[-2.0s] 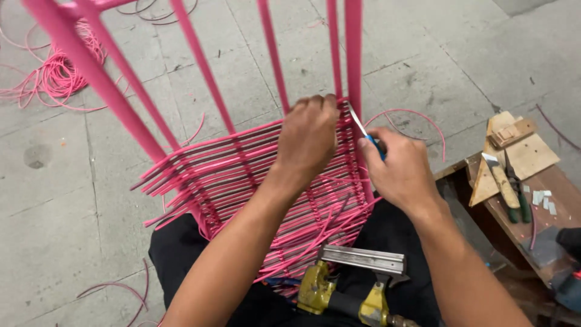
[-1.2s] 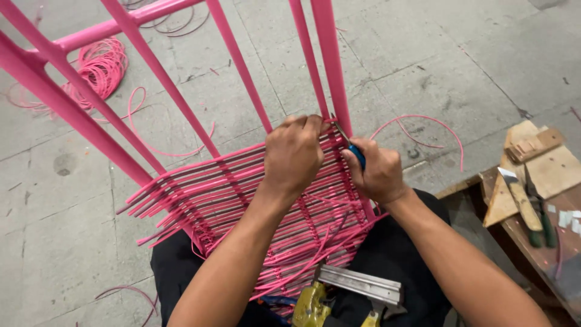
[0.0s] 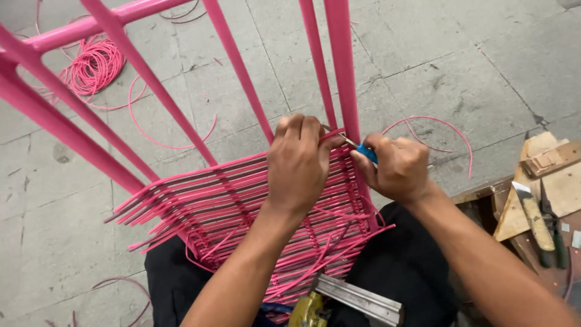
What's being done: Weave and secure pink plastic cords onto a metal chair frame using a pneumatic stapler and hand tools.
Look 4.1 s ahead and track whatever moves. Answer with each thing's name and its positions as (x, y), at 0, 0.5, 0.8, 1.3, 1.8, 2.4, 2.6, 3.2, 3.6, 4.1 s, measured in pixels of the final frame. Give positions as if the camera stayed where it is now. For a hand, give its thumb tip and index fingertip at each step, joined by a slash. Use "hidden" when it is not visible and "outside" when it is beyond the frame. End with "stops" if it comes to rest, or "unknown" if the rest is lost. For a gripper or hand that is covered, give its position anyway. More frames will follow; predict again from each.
blue-handled pry tool: (360, 149) (354, 158) (352, 162) (343, 162) (381, 180) (358, 164) (355, 165) (350, 170) (384, 189) (306, 192)
bunch of pink and maroon cords: (225, 164) (218, 173) (221, 173) (217, 171) (217, 170) (220, 168) (219, 170) (224, 173) (216, 174) (212, 171)
left hand: (341, 136)/(321, 133) (339, 148)/(320, 137) (342, 149)/(320, 138) (342, 146)/(318, 137) (320, 142)/(318, 135) (334, 144)/(322, 137) (333, 145)/(320, 138) (330, 150)/(322, 141) (314, 160)/(318, 145) (283, 168)/(267, 153)
right hand: (352, 152)/(368, 144) (347, 160)/(362, 154) (346, 164)/(361, 159) (339, 161)/(363, 131) (370, 180)/(378, 161) (354, 168)/(357, 161) (351, 168)/(357, 148) (338, 162)/(365, 127) (371, 189)/(377, 171) (302, 199)/(300, 177)

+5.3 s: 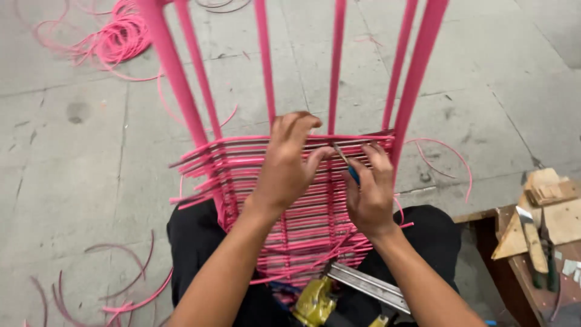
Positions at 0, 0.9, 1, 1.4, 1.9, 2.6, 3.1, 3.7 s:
pink chair frame with woven cords: (301, 159) (292, 161) (295, 159) (292, 170) (275, 170) (276, 166) (289, 151) (287, 173)
blue-handled pry tool: (350, 169) (267, 176) (271, 174) (287, 182) (219, 189) (208, 180) (216, 166) (278, 214)
bunch of pink and maroon cords: (271, 139) (266, 143) (267, 140) (252, 154) (246, 149) (247, 147) (280, 110) (243, 159)
left hand: (322, 145)/(311, 122) (252, 152)/(239, 136) (254, 151)/(240, 134) (240, 160)/(221, 138) (175, 158)/(166, 158) (175, 153)/(168, 162) (177, 151)/(176, 162) (133, 209)/(141, 208)
right hand: (344, 170)/(353, 159) (260, 178)/(280, 160) (263, 173)/(291, 153) (279, 176)/(295, 162) (216, 195)/(220, 172) (194, 180)/(211, 170) (206, 169)/(216, 161) (269, 212)/(276, 193)

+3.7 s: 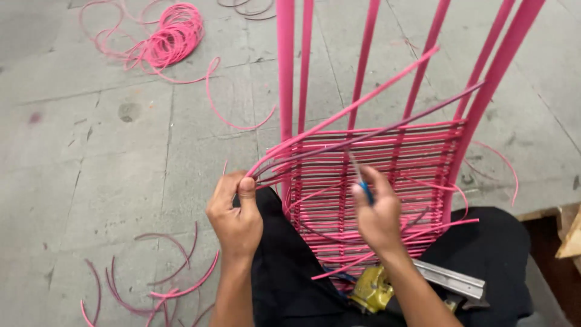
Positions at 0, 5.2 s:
bunch of pink and maroon cords: (350, 125) (107, 264)
left hand: (247, 172)/(249, 174) (184, 312)/(187, 308)
right hand: (354, 183)/(360, 166) (411, 241)/(405, 233)

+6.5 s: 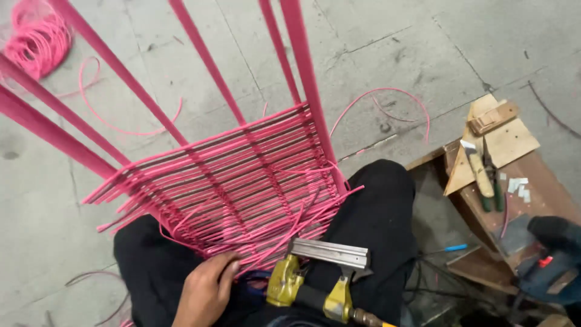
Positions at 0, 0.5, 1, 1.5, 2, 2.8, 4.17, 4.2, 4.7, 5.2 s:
pink plastic cord strip: hidden hidden hidden (253, 252) (241, 261) outside outside outside outside (99, 231)
left hand: (234, 271)/(234, 262) (220, 268)/(219, 260) (278, 254)/(269, 251) (282, 238)/(273, 240) (276, 239)/(270, 238) (246, 300)/(262, 271) (90, 299)/(103, 276) (87, 293)/(100, 270) outside (133, 189)/(151, 187)
right hand: (568, 132)/(557, 127) (505, 172)/(505, 177) unknown

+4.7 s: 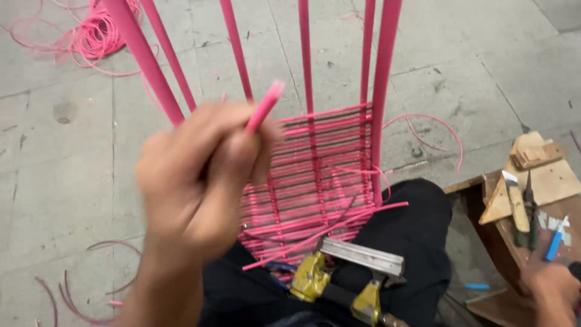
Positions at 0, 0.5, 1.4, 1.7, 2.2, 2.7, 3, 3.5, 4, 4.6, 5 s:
pink chair frame with woven cords: (289, 141) (289, 141) (289, 141) (293, 132) (289, 132) (291, 128) (281, 130) (289, 128) (283, 132) stops
yellow pneumatic stapler: (343, 280) (343, 280) (343, 280) (343, 280) (343, 280) (343, 280) (343, 280) (343, 280) (336, 273) (386, 225) (410, 156)
pink plastic cord strip: (231, 150) (253, 145) (290, 119) (295, 115) (289, 116) (284, 112) (288, 113) (295, 112) (292, 112) (288, 115) (288, 115)
left hand: (228, 161)/(247, 144) (292, 116)/(301, 120) (356, 101)/(350, 102) (351, 106)/(351, 102) (353, 102)/(353, 105) (339, 100)/(344, 98) (351, 98)/(340, 104) (354, 103)/(350, 104) (344, 103)/(349, 104) (349, 109)/(351, 105) (351, 111)/(344, 110)
right hand: (536, 252)/(551, 272) (495, 240)/(491, 232) (326, 168)/(326, 169) (351, 169)/(349, 171) (339, 166)/(337, 167) (391, 200)/(384, 198) (388, 205)/(382, 203) (339, 287)/(336, 261) (326, 296)/(312, 252) (374, 274)/(365, 224) (373, 173)/(382, 176)

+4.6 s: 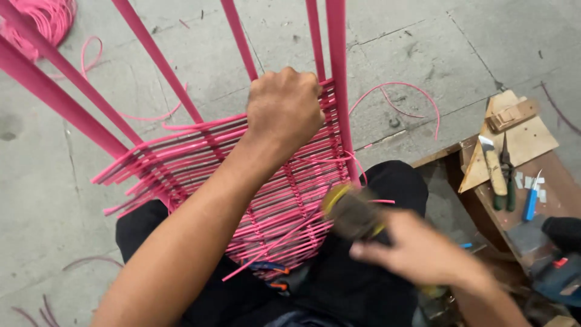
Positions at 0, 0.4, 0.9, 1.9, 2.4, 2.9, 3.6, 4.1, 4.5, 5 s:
yellow pneumatic stapler: (363, 218) (379, 145) (369, 144) (364, 144) (370, 208) (341, 223) (323, 173) (320, 166) stops
pink plastic cord strip: (245, 116) (245, 117) (240, 120) (244, 119) (232, 116) (234, 125) stops
left hand: (309, 102)/(312, 97) (312, 104)/(304, 103) (309, 110)/(300, 103) (305, 97)/(307, 95) (288, 99)/(279, 103) (257, 117)/(258, 118) (253, 124)/(261, 114) (253, 122)/(254, 122) stops
right hand: (355, 273)/(342, 220) (342, 169)/(352, 170) (338, 165)/(347, 147) (346, 179)/(357, 150) (365, 245)/(364, 227) (336, 251)/(328, 213) (293, 198)/(302, 183) (289, 194)/(297, 182) (290, 193)/(294, 182) (295, 194)/(297, 180)

